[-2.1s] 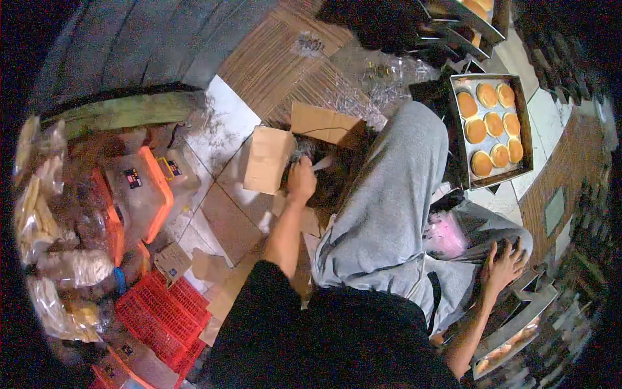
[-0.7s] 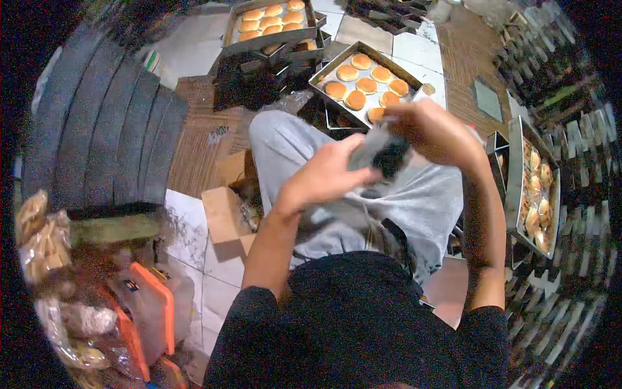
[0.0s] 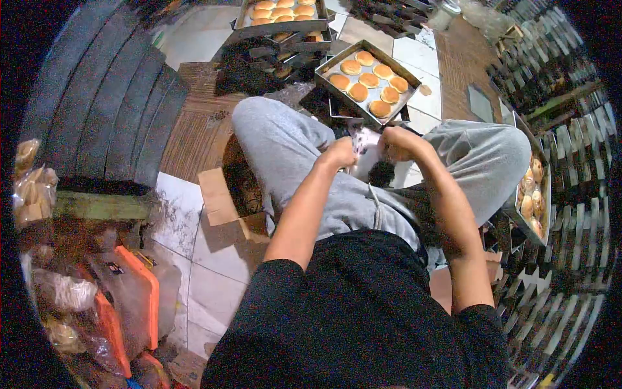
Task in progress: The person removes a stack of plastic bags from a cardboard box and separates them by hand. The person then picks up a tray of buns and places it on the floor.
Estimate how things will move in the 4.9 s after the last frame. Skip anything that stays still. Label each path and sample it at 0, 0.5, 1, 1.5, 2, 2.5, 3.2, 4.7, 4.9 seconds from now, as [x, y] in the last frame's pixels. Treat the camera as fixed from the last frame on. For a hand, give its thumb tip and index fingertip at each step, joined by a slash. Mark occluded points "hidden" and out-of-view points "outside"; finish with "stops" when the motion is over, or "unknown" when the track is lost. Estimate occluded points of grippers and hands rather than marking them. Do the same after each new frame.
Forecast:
stack of clear printed plastic bags: hidden hidden [252, 184] [252, 184] [253, 189] [246, 180] [251, 189] [237, 152] [245, 144]
left hand: [355, 160]/[353, 151] [358, 160]/[350, 140] [261, 192]/[252, 190] [274, 200]/[265, 190] [259, 200]/[249, 197] [280, 186]/[270, 182] [263, 197]/[256, 195] [209, 173]/[218, 162] [215, 189]/[218, 180]
right hand: [387, 150]/[385, 151] [391, 166]/[388, 166] [444, 131]/[453, 118] [434, 121]/[448, 113] [433, 119]/[443, 106] [431, 118]/[444, 106] [432, 119]/[445, 107] [317, 104]/[311, 105] [276, 111]/[274, 117]

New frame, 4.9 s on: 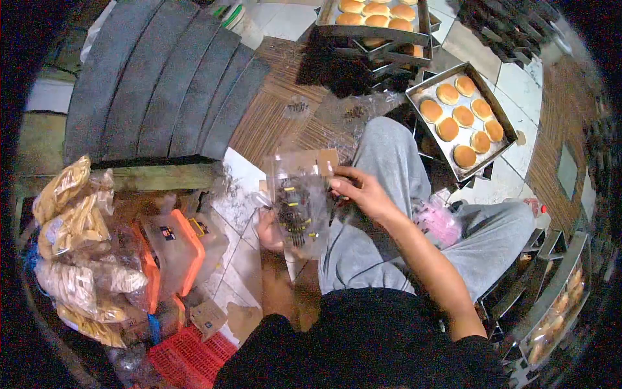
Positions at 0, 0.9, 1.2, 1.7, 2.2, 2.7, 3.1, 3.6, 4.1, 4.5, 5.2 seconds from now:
stack of clear printed plastic bags: [297, 206] [309, 214] [353, 210] [365, 216] [352, 206] [350, 210] [343, 207] [347, 210] [341, 222] [348, 216] [381, 222]
left hand: [268, 214]/[274, 202] [283, 215]/[299, 200] [304, 216]/[306, 198] [328, 233]/[330, 223] [314, 214]/[315, 205] [311, 215]/[311, 207] [313, 215]/[314, 208] [316, 218]/[317, 208] [316, 215]/[313, 194] [316, 215]/[315, 194] [342, 215]/[346, 191]
right hand: [335, 183]/[336, 176] [332, 193]/[333, 191] [422, 187]/[419, 185] [409, 181]/[407, 188] [373, 175]/[381, 164] [372, 176]/[372, 161] [379, 178]/[380, 175] [372, 172]/[375, 165] [446, 181]/[445, 179] [470, 171]/[466, 168] [395, 195]/[389, 188]

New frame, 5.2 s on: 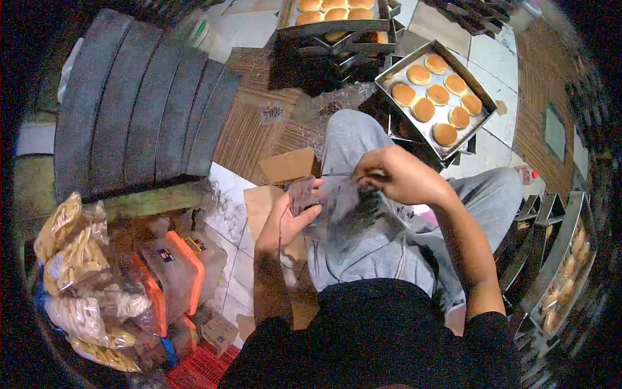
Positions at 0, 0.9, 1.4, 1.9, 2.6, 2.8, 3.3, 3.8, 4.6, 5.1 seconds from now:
stack of clear printed plastic bags: [352, 212] [352, 199] [354, 197] [354, 183] [342, 201] [348, 205] [349, 209] [343, 227] [332, 206] [415, 152]
single clear printed plastic bag: hidden hidden hidden hidden hidden hidden [289, 201] [280, 201] [273, 210] [294, 205]
left hand: [319, 211]/[320, 187] [314, 195]/[313, 189] [314, 202]/[316, 193] [312, 193]/[314, 188] [314, 189]/[320, 184] [309, 187]/[315, 180] [290, 192]/[295, 184] [281, 190]/[287, 180] [271, 203]/[277, 184] [297, 199]/[295, 193]
right hand: [366, 183]/[359, 177] [395, 160]/[390, 155] [381, 167]/[383, 168] [412, 150]/[405, 140] [357, 179]/[349, 169] [368, 178]/[360, 169] [368, 181]/[367, 173] [349, 206]/[330, 191] [340, 179]/[325, 172] [444, 134]/[441, 125]

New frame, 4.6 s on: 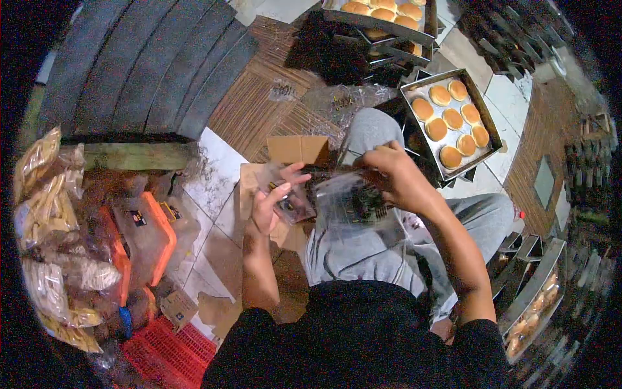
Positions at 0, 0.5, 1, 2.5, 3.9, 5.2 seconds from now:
stack of clear printed plastic bags: [360, 204] [452, 172] [497, 157] [459, 216] [429, 216] [440, 199]
single clear printed plastic bag: [289, 194] [310, 194] [306, 192] hidden hidden hidden
left hand: [289, 186]/[297, 168] [316, 188]/[312, 181] [293, 169]/[293, 157] [418, 132]/[412, 119] [414, 204]/[412, 187] [412, 181]/[414, 171]
right hand: [374, 179]/[361, 168] [481, 164]/[479, 156] [523, 176]/[523, 169] [485, 216]/[488, 211] [466, 216]/[454, 210] [488, 206]/[486, 204]

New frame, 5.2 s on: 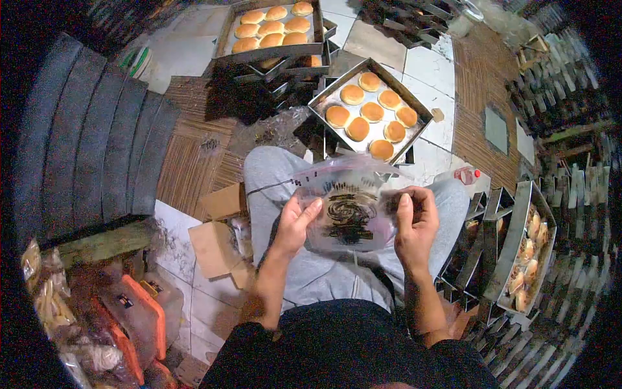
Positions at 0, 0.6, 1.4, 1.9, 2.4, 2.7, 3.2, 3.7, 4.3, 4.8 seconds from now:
pink-tinted bundle of plastic bags: hidden [355, 234] [355, 234] [355, 234] [355, 234] [360, 233] [364, 227] [359, 222] [380, 220] [371, 197]
stack of clear printed plastic bags: [348, 209] [325, 200] [356, 214] [371, 224] [382, 231] [400, 241] hidden hidden hidden hidden
left hand: [317, 202]/[319, 190] [310, 197]/[309, 185] [343, 217]/[340, 199] [359, 204]/[365, 179] [359, 222]/[354, 217] [355, 253]/[355, 218] [351, 231]/[350, 202] [349, 228]/[346, 205] [362, 232]/[364, 195] [370, 130]/[367, 121]
right hand: [402, 197]/[400, 195] [458, 184]/[449, 180] [382, 203]/[400, 178] [416, 198]/[406, 191] [414, 217]/[404, 210] [435, 226]/[431, 222] [384, 251]/[378, 245] [366, 241]/[364, 234] [386, 182]/[390, 182] [377, 173]/[376, 174]

